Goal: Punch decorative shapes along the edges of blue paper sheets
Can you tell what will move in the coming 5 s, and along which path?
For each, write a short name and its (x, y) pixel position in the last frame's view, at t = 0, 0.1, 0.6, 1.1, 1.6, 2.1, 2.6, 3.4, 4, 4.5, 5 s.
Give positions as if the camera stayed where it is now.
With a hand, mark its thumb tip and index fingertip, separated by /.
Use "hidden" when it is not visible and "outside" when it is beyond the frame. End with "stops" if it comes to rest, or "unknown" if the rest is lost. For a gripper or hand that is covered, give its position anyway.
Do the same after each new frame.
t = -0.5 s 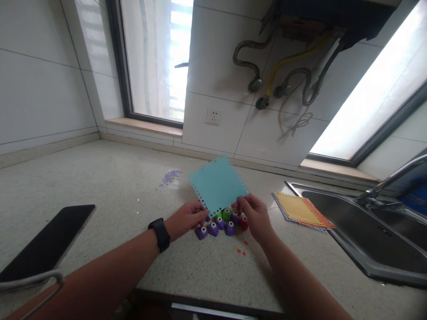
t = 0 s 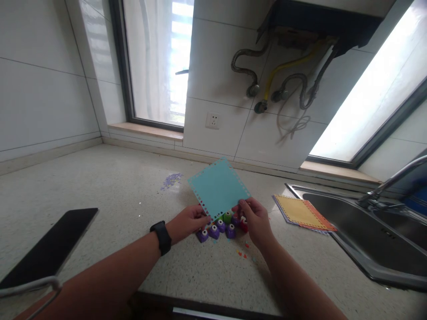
light blue paper sheet with punched edges: (219, 188) (218, 188) (217, 194) (209, 197) (204, 190) (204, 190) (205, 194) stops
purple craft punch: (231, 231) (231, 231) (231, 231) (231, 231) (231, 231) (233, 229) (247, 200) (254, 203) (251, 204) (246, 203) (236, 211)
left hand: (213, 219)/(211, 223) (213, 219)/(210, 223) (205, 206)/(203, 213) (208, 210)/(201, 224) (206, 206)/(199, 222) (206, 209)/(198, 225) (208, 212)/(198, 229) (210, 213)/(198, 231) stops
right hand: (239, 200)/(239, 208) (239, 200)/(238, 208) (238, 200)/(237, 208) (238, 201)/(236, 206) (227, 231)/(238, 227) (231, 230)/(239, 226) (247, 206)/(252, 203) (254, 210)/(258, 202) (253, 209)/(256, 203) (246, 205)/(245, 201) (235, 212)/(234, 211)

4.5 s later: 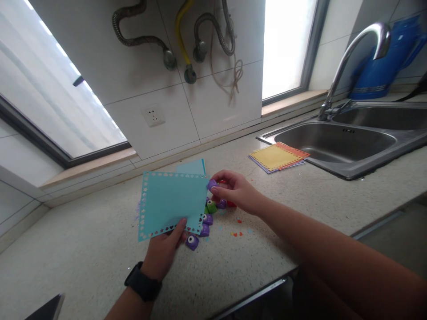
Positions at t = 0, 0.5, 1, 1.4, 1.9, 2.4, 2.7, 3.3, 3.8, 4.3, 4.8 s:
purple craft punch: (213, 186) (208, 200) (204, 202) (202, 209) (202, 210) stops
left hand: (187, 219)/(185, 241) (186, 220)/(186, 238) (185, 218)/(185, 239) (186, 218)/(190, 227) (187, 219)/(193, 212) (187, 220)/(192, 224) (187, 219)/(193, 218) (187, 219)/(194, 219) (188, 219)/(193, 214) (187, 220)/(192, 224) (187, 220)/(188, 232)
right hand: (210, 190)/(212, 184) (203, 204)/(206, 201) (202, 203)/(208, 208) (199, 208)/(205, 212) stops

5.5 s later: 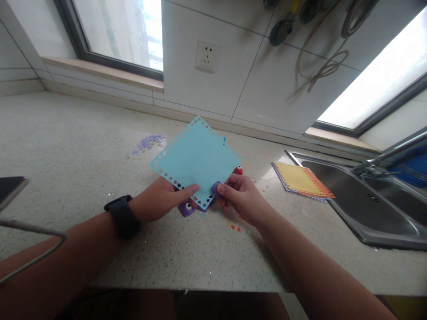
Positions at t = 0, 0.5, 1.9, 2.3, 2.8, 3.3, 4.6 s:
light blue paper sheet with punched edges: (196, 161) (195, 160) (194, 158) (204, 169) (187, 156) (183, 152) (196, 166)
purple craft punch: (217, 188) (222, 187) (223, 212) stops
green craft punch: hidden hidden hidden hidden (237, 179) (237, 179) (265, 160)
left hand: (199, 188)/(202, 191) (198, 186)/(188, 200) (199, 185)/(187, 201) (179, 163)/(186, 176) (184, 163)/(183, 159) (176, 160)/(176, 156) (187, 168)/(184, 163)
right hand: (215, 186)/(220, 191) (222, 183)/(225, 190) (222, 180)/(223, 185) (233, 180)/(236, 185) (255, 166)/(251, 166) (240, 176)/(240, 174) (267, 164)/(265, 157)

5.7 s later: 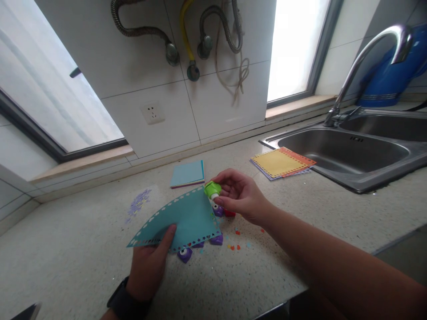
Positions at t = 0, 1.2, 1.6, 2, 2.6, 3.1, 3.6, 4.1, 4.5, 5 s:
green craft punch: (213, 191) (210, 208) (209, 211) stops
right hand: (214, 203)/(217, 183) (207, 209)/(208, 206) (206, 212)/(214, 214) stops

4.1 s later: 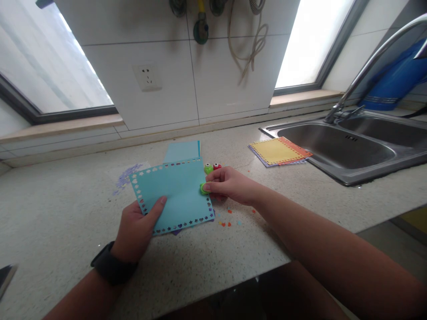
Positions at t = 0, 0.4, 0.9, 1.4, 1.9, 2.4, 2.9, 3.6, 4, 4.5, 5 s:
light blue paper sheet with punched edges: (174, 196) (174, 195) (174, 196) (174, 196) (176, 204) (172, 228) (171, 228) (169, 196) (168, 193) (172, 194) (173, 194)
green craft punch: (205, 188) (205, 189) (204, 189) (206, 189) (211, 191) (218, 203) (217, 203) (219, 175) (220, 165) (217, 174) (212, 179)
left hand: (166, 198)/(166, 198) (167, 198)/(166, 198) (167, 198)/(166, 198) (167, 198)/(166, 198) (168, 204)/(169, 199) (159, 208)/(168, 205) (161, 215)/(168, 205) (160, 201)/(159, 196) (161, 195)/(159, 190) (164, 196)/(163, 193) (165, 195)/(165, 191)
right hand: (202, 189)/(215, 194) (201, 190)/(214, 194) (200, 189)/(213, 192) (200, 190)/(210, 192) (208, 204)/(210, 190) (213, 217)/(209, 200) (213, 218)/(208, 200) (217, 187)/(215, 172) (217, 167)/(217, 164) (213, 174)/(214, 174) (210, 175)/(213, 181)

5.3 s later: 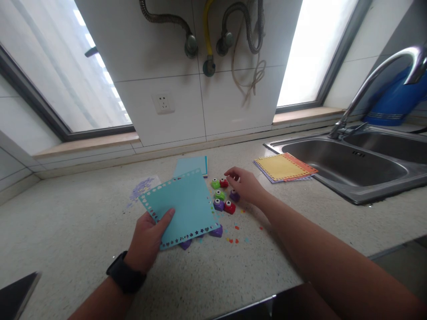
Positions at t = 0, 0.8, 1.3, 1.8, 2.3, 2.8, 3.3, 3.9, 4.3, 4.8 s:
right hand: (228, 178)/(225, 177) (236, 173)/(230, 170) (233, 178)/(228, 176) (230, 180)/(226, 181) (228, 181)/(225, 183) (228, 182)/(225, 184) (228, 183)/(225, 186) (226, 184)/(224, 187) stops

